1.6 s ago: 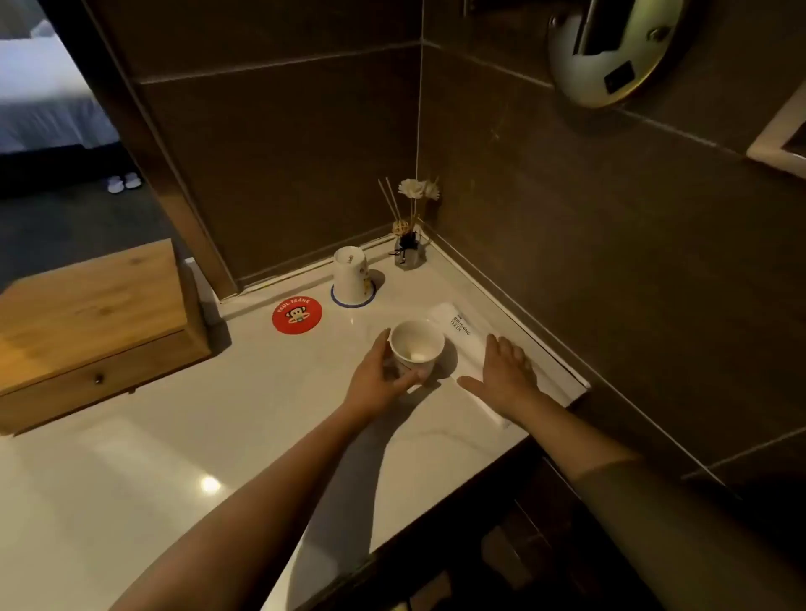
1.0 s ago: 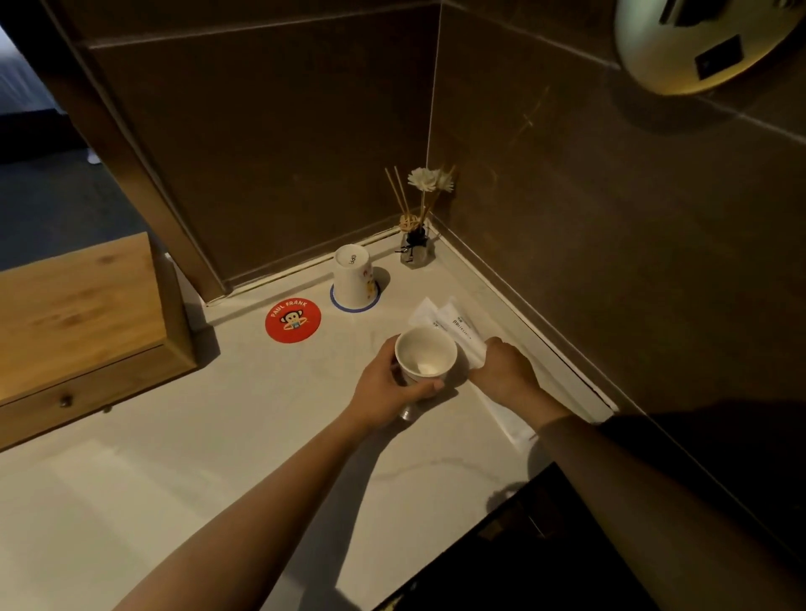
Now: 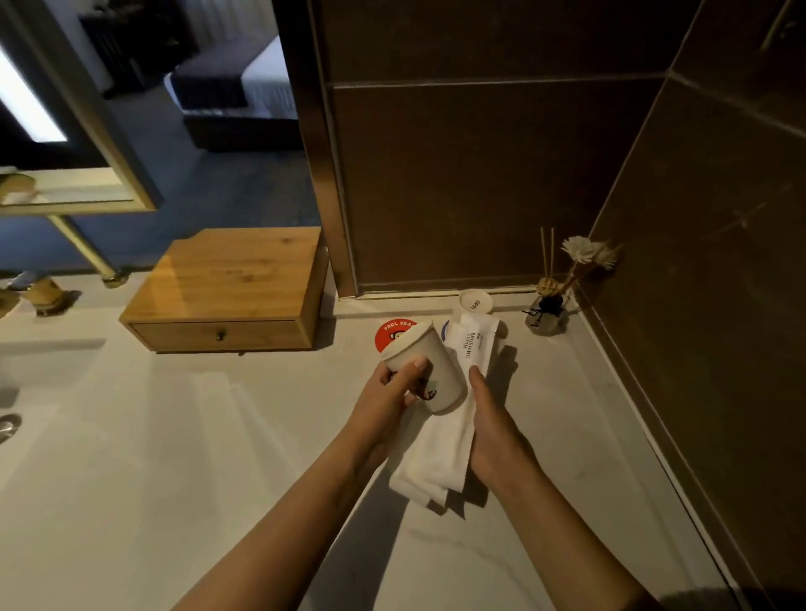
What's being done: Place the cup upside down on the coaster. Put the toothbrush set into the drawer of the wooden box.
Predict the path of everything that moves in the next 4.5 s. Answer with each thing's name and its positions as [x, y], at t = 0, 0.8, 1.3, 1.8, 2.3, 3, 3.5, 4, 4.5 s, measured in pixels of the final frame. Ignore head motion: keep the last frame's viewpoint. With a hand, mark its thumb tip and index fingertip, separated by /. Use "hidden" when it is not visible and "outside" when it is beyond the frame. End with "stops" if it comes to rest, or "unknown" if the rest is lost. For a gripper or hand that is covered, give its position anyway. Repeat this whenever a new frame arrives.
white cup with rainbow print: [424, 367] [417, 366] [408, 344] [421, 357] [387, 323] [399, 324] stops
white toothbrush packet: [453, 406] [467, 370] [469, 367] [467, 356] [495, 367] [490, 369] [489, 369] [482, 363] [440, 360]
left hand: [428, 358]/[425, 344] [409, 368]/[411, 326] [401, 347]/[399, 334] [423, 371]/[416, 333] [404, 334]/[380, 307] [415, 341]/[388, 302] [418, 342]/[390, 302] [407, 334]/[373, 299] [444, 355]/[425, 333]
right hand: [461, 368]/[451, 384] [438, 358]/[441, 350] [443, 358]/[455, 352] [444, 356]/[462, 336] [469, 362]/[484, 356] [480, 350]/[484, 354] [480, 351]/[483, 353] [473, 348]/[474, 348] [433, 345]/[440, 341]

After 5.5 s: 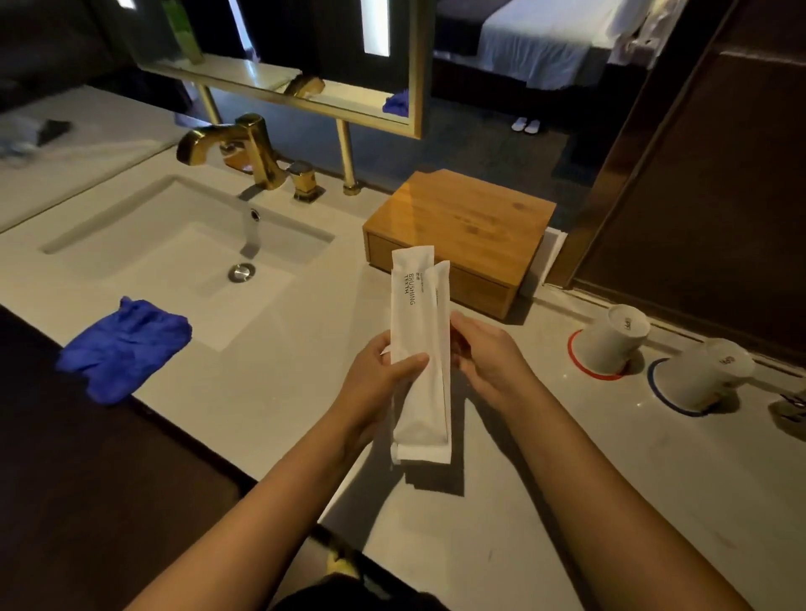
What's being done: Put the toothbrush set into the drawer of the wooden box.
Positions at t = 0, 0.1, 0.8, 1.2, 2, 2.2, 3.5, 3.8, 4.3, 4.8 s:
white toothbrush packet: [418, 352] [386, 335] [344, 192] [370, 194] [373, 199] [372, 198] [374, 201] [364, 196] [352, 230] [351, 235]
wooden box drawer: [456, 285] [456, 285] [436, 277] [435, 275] [416, 284] [406, 285] [367, 314] [356, 312] stops
left hand: [434, 349]/[416, 327] [401, 340]/[387, 318] [363, 202]/[363, 201] [390, 203]/[382, 204] [390, 208]/[389, 209] [390, 207]/[388, 208] [391, 209]/[390, 205] [385, 205]/[387, 203] [375, 244]/[381, 231] [364, 250]/[373, 242]
right hand: [447, 312]/[436, 320] [441, 300]/[423, 310] [424, 273]/[411, 276] [425, 276]/[413, 279] [419, 293]/[425, 291] [412, 295]/[414, 302] [370, 380]/[366, 374] [361, 354]/[372, 335] [371, 250]/[390, 242] [375, 256]/[381, 254]

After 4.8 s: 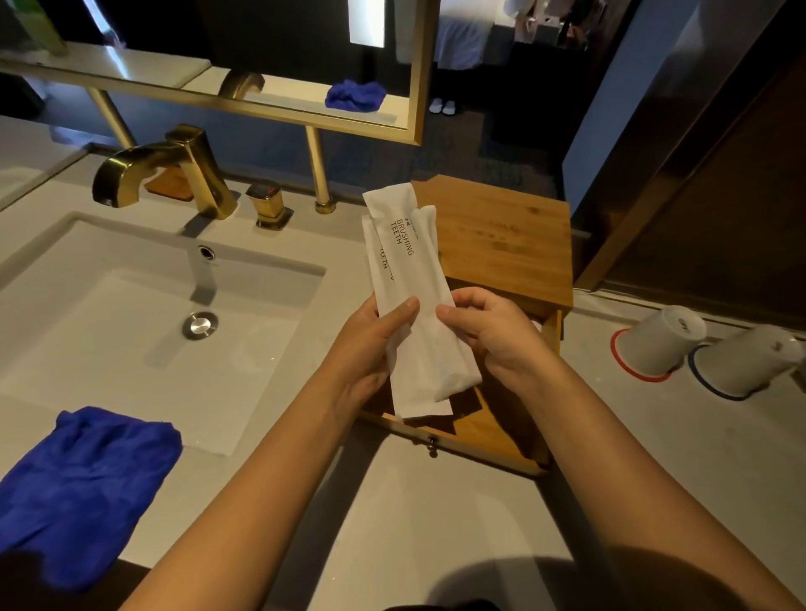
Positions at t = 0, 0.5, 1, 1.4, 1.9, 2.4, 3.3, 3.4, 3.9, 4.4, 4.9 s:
white toothbrush packet: [423, 290] [491, 287] [465, 355] [469, 341] [469, 334] [462, 335] stops
white toothbrush packet: hidden [366, 294] [330, 303] [358, 312] [366, 307] [380, 309] [455, 364] [451, 374] [450, 375] [451, 371] [454, 378]
white toothbrush packet: hidden [336, 284] [299, 298] [329, 296] [343, 286] [356, 287] [325, 329] [332, 336] [347, 334] [368, 328] [404, 329]
left hand: [420, 298]/[415, 281] [361, 291]/[355, 275] [323, 300]/[312, 282] [347, 309]/[337, 290] [358, 303]/[346, 284] [375, 305]/[363, 284] [304, 315]/[302, 308] [309, 321]/[306, 312] [323, 320]/[315, 311] [343, 313]/[341, 305] [380, 315]/[381, 299]
right hand: [433, 302]/[435, 298] [496, 286]/[493, 282] [478, 337]/[465, 337] [476, 328]/[466, 327] [482, 331]/[472, 327] [450, 319]/[449, 319] [467, 348]/[453, 340] [461, 359]/[446, 353] [456, 358]/[448, 359] [454, 357]/[454, 361] [445, 326]/[437, 344]

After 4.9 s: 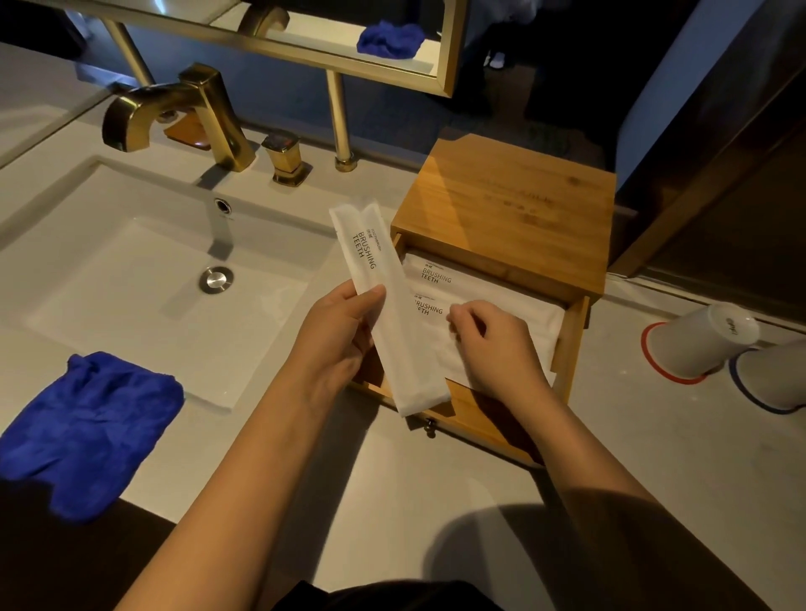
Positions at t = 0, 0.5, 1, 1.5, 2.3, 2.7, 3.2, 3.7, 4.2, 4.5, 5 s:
white toothbrush packet: [390, 309] [452, 310] [433, 397] [432, 401] [442, 422] [442, 422] [442, 422] [442, 422] [442, 422] hidden hidden
wooden box drawer: [456, 375] [456, 375] [456, 375] [456, 375] [456, 375] [456, 375] [459, 359] [463, 354] [472, 323] [488, 301] [498, 283]
left hand: [384, 286]/[386, 270] [367, 280]/[364, 254] [366, 297]/[379, 327] [363, 298]/[381, 322] [367, 298]/[387, 310] [366, 296]/[384, 313] [373, 286]/[390, 306] [455, 224]/[458, 194] stops
right hand: [454, 303]/[445, 322] [478, 304]/[467, 291] [471, 368]/[453, 367] [464, 375]/[459, 376] [459, 371]/[455, 374] [422, 431]/[400, 441] [432, 405]/[416, 410] [438, 397]/[422, 405] [456, 340]/[438, 345] [474, 301]/[456, 307] [481, 278]/[465, 285]

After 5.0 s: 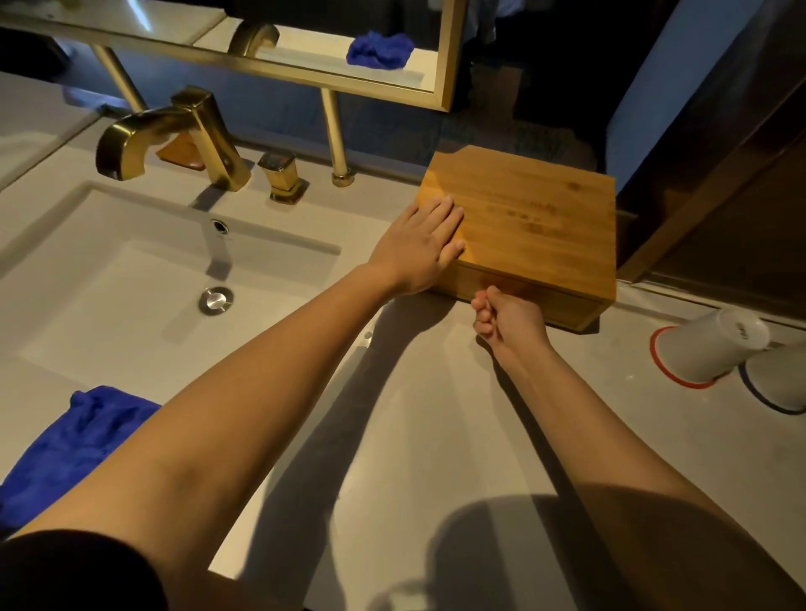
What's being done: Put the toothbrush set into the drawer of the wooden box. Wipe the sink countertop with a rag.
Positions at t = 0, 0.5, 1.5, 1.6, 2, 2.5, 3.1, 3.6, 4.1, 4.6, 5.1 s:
wooden box drawer: [502, 294] [489, 284] stops
blue rag: [69, 445] [69, 445] outside outside outside outside outside [506, 522] [439, 376] [389, 329] [342, 318]
left hand: [462, 241]/[458, 207] [394, 309]/[385, 274] [105, 494]/[56, 466] [104, 496]/[51, 470] [92, 486]/[92, 476] [228, 468]/[224, 438] [406, 497]/[384, 458] [257, 519]/[221, 488] [233, 492]/[193, 474] stops
right hand: [487, 291]/[472, 299] [439, 315]/[434, 330] [104, 497]/[78, 443] [110, 488]/[82, 437] [127, 455]/[132, 453] [268, 441]/[242, 426] [456, 438]/[429, 434] [442, 466]/[420, 410] [411, 355]/[414, 321] [387, 330]/[386, 296] [339, 318]/[345, 293]

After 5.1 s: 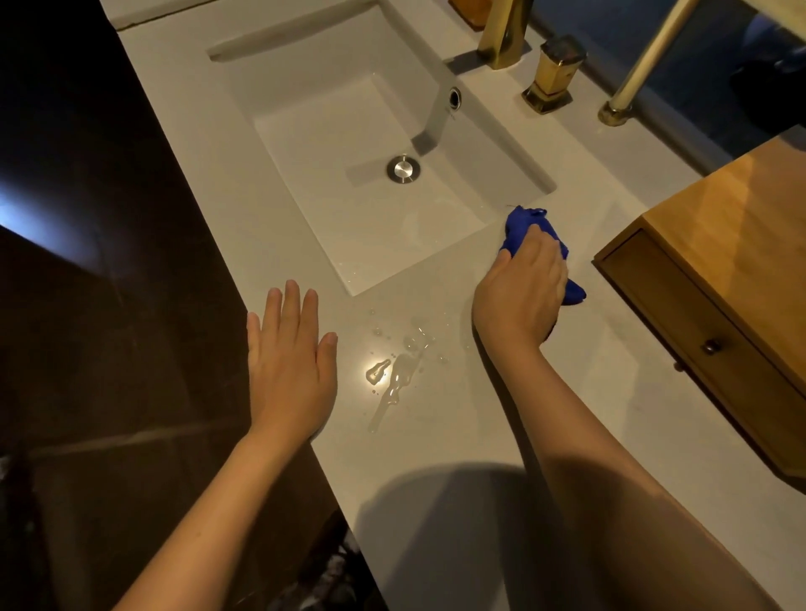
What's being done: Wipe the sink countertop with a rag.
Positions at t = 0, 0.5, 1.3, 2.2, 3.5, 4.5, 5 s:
blue rag: [535, 249] [441, 267] [394, 344] [515, 337] [319, 332] [437, 433] [356, 372]
left hand: [326, 331]/[308, 288] [324, 327]/[305, 285] [320, 307]/[311, 260] [319, 305]/[312, 262] [290, 270]/[294, 225] stops
right hand: [507, 254]/[530, 233] [421, 280]/[418, 268] [407, 377]/[385, 344] [498, 356]/[505, 329] [308, 356]/[313, 323] [411, 455]/[440, 421] [319, 374]/[368, 355]

